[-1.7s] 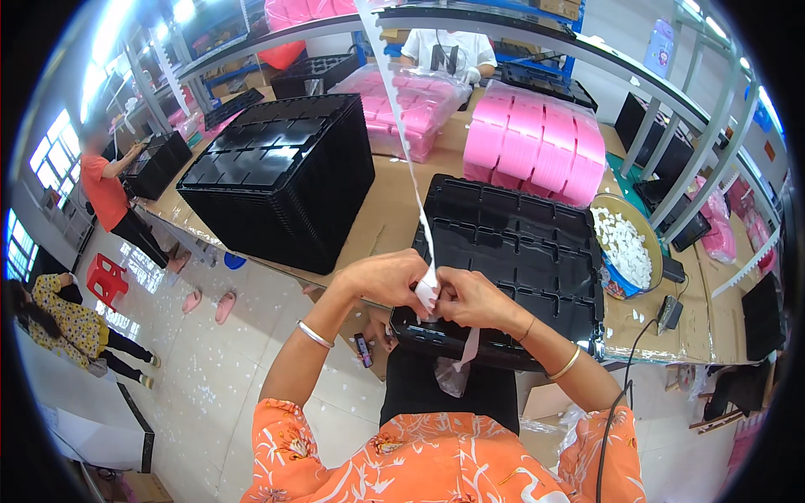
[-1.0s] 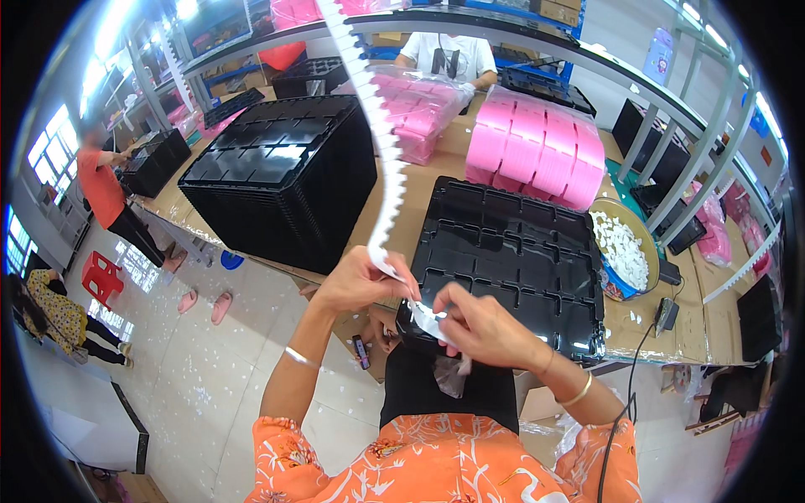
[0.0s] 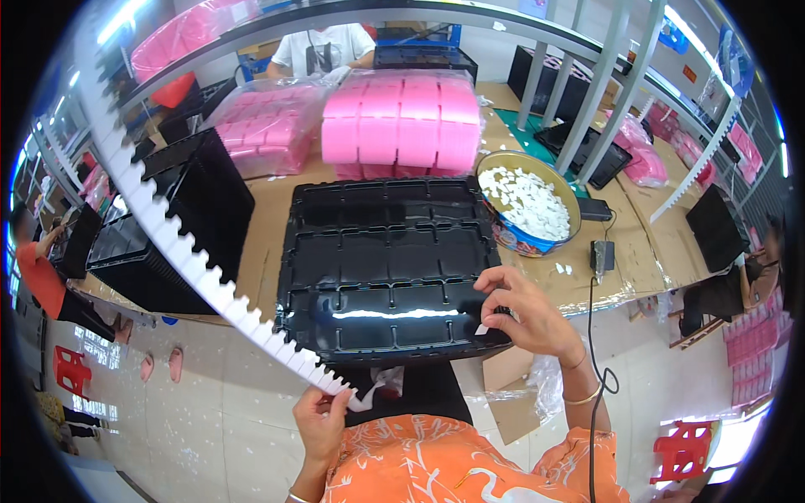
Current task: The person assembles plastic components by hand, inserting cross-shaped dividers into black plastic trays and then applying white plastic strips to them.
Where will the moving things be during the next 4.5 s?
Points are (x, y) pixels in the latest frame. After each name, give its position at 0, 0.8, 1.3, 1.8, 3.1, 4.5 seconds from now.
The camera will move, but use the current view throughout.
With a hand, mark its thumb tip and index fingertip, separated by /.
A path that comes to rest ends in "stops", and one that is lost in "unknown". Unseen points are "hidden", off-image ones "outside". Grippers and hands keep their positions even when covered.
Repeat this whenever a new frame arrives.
white notched adhesive strip: (170, 239) (212, 225) (223, 219) (165, 222) (151, 200) (163, 199)
small white adhesive tab: (482, 329) (448, 344) (425, 352) hidden hidden hidden
left hand: (346, 391)/(341, 385) (366, 374)/(358, 368) (378, 363)/(372, 356) (355, 346)/(361, 348) (321, 381)/(312, 378) (256, 363)/(254, 370)
right hand: (487, 321)/(491, 319) (487, 325)/(490, 318) (426, 346)/(414, 347) (399, 349)/(399, 341) (519, 191)/(512, 181) (325, 198)/(324, 195)

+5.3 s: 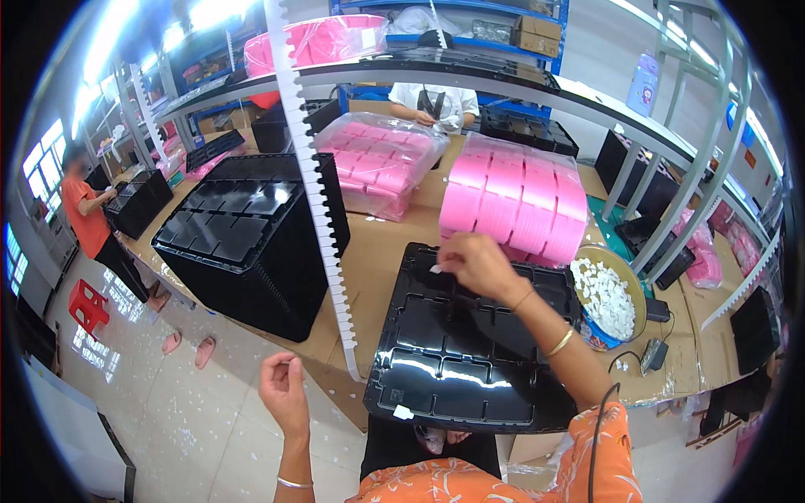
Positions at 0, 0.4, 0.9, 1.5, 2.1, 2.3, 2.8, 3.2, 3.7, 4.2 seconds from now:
pink slotted foam sheet: hidden hidden (512, 195) (515, 200) (518, 202) (518, 199) (520, 191) (526, 191) (493, 275) (481, 319)
left hand: (297, 359)/(287, 354) (404, 259)/(405, 250) (439, 211)/(431, 202) (447, 191)/(437, 196) (446, 173)/(448, 167) (450, 165)/(454, 156) (453, 151)/(450, 150) (446, 167)/(444, 167) (401, 323)/(399, 320) (387, 377)/(386, 371)
right hand: (446, 264)/(449, 261) (595, 258)/(594, 242) (566, 246)/(578, 231) (574, 239)/(578, 242) (580, 241)/(582, 230) (572, 242)/(574, 232) (557, 244)/(564, 231) (577, 234)/(582, 230) (561, 343)/(562, 339) (558, 386)/(561, 383)

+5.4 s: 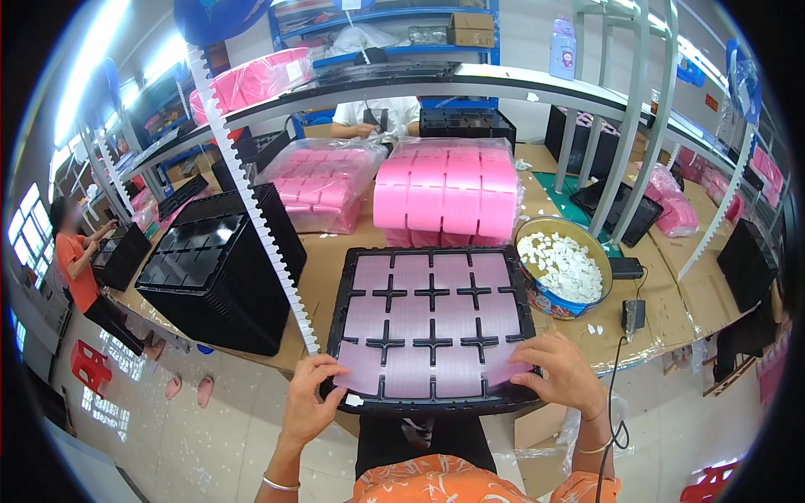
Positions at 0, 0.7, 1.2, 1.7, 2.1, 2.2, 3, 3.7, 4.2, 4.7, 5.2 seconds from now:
white notched adhesive strip: (249, 207) (249, 207) (249, 207) (249, 207) (249, 207) (249, 207) (249, 207) (246, 232) (184, 278) (197, 251) (254, 237)
black plastic tray: (433, 327) (433, 327) (433, 327) (433, 320) (194, 195) (113, 244) (197, 238) stops
pink slotted foam sheet: (433, 321) (433, 322) (433, 322) (433, 313) (327, 125) hidden hidden hidden hidden hidden hidden
left hand: (340, 382)/(343, 373) (391, 287)/(370, 261) (377, 413)/(370, 368) (391, 406)/(386, 370) (183, 350)/(176, 343) (138, 358)/(131, 349) (196, 269)/(168, 269) (314, 334)/(309, 328) (309, 377)/(310, 372) (313, 391)/(311, 393) (323, 423)/(318, 427)
right hand: (522, 370)/(520, 359) (482, 281)/(492, 258) (503, 408)/(502, 374) (522, 390)/(528, 374) (591, 304)/(616, 260) (584, 285)/(596, 255) (558, 209)/(552, 202) (442, 277)/(433, 275) (335, 374)/(333, 367) (360, 294)/(361, 291) (376, 262)/(379, 258)

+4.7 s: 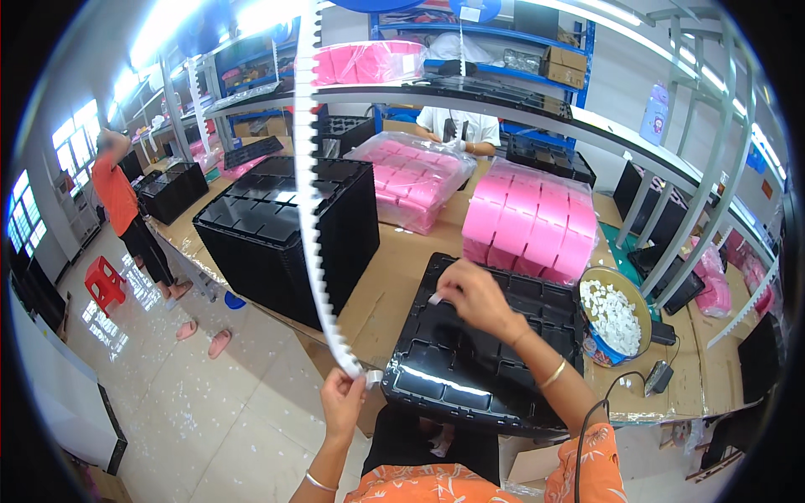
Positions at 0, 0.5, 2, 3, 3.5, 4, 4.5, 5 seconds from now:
white notched adhesive strip: (308, 207) (359, 212) (335, 267) (329, 277) (335, 285) (383, 276) (338, 252) (346, 257)
left hand: (362, 377)/(359, 377) (355, 409)/(348, 411) (397, 403)/(399, 402) (378, 421)/(374, 424) (401, 424)/(402, 419) (447, 419)/(449, 415) (403, 435)/(401, 428) (417, 438)/(413, 430)
right hand: (444, 294)/(446, 292) (452, 269)/(455, 266) (420, 413)/(422, 406) (425, 369)/(431, 366) (455, 406)/(454, 413) (463, 422)/(464, 418) (572, 402)/(575, 399) (557, 404)/(561, 400)

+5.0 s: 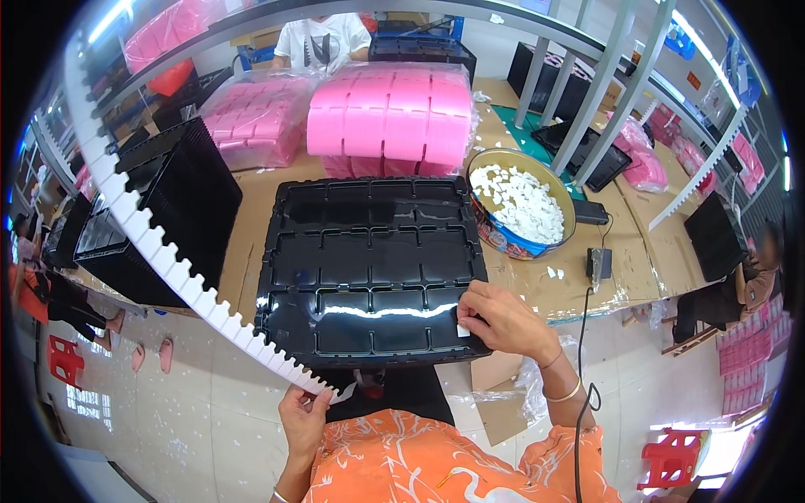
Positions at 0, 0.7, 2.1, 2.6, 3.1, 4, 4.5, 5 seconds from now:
white notched adhesive strip: (148, 239) (179, 256) (95, 215) (117, 180) (135, 173) stops
pink slotted foam sheet: hidden hidden hidden hidden hidden (390, 110) (387, 115) (372, 150)
left hand: (328, 392)/(322, 385) (358, 381)/(353, 368) (250, 360)/(242, 361) (233, 336)/(226, 341) (210, 320)/(203, 319) (321, 140)/(313, 124) (309, 116)/(304, 114) (282, 190)/(282, 184)
right hand: (465, 321)/(469, 316) (409, 369)/(394, 377) (444, 210)/(445, 209) (449, 192)/(448, 189) (450, 210)/(447, 205) (462, 155)/(462, 148) (462, 137)/(464, 135) (459, 192)/(456, 190)

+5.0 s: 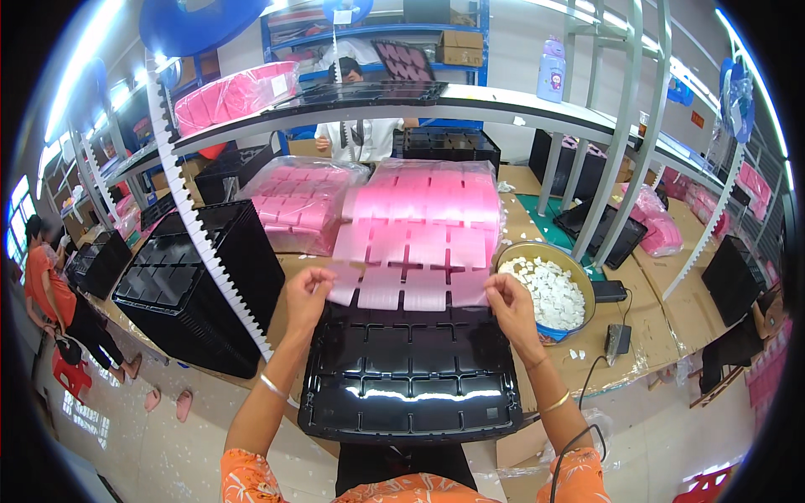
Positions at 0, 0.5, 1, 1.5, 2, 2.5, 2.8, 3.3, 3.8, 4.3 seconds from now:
black plastic tray: (410, 358) (410, 358) (410, 358) (410, 358) (410, 358) (410, 358) (411, 357) (375, 291) (101, 286) (182, 246)
pink slotted foam sheet: (413, 251) (402, 339) (412, 350) (412, 351) (412, 351) (412, 351) (411, 353) (383, 290) hidden hidden
left hand: (329, 282)/(330, 276) (316, 384)/(321, 378) (326, 396)/(331, 392) (367, 336)/(355, 310) (361, 317)/(344, 291) (346, 438)/(337, 398) (335, 443)/(327, 416) (264, 364)/(257, 353) (105, 343)/(102, 336) (164, 279)/(138, 294)
right hand: (490, 291)/(487, 288) (498, 384)/(492, 381) (511, 385)/(506, 382) (466, 334)/(472, 310) (456, 317)/(471, 291) (480, 434)/(482, 404) (484, 438)/(490, 422) (565, 368)/(574, 331) (551, 276)/(544, 271) (512, 248)/(511, 238)

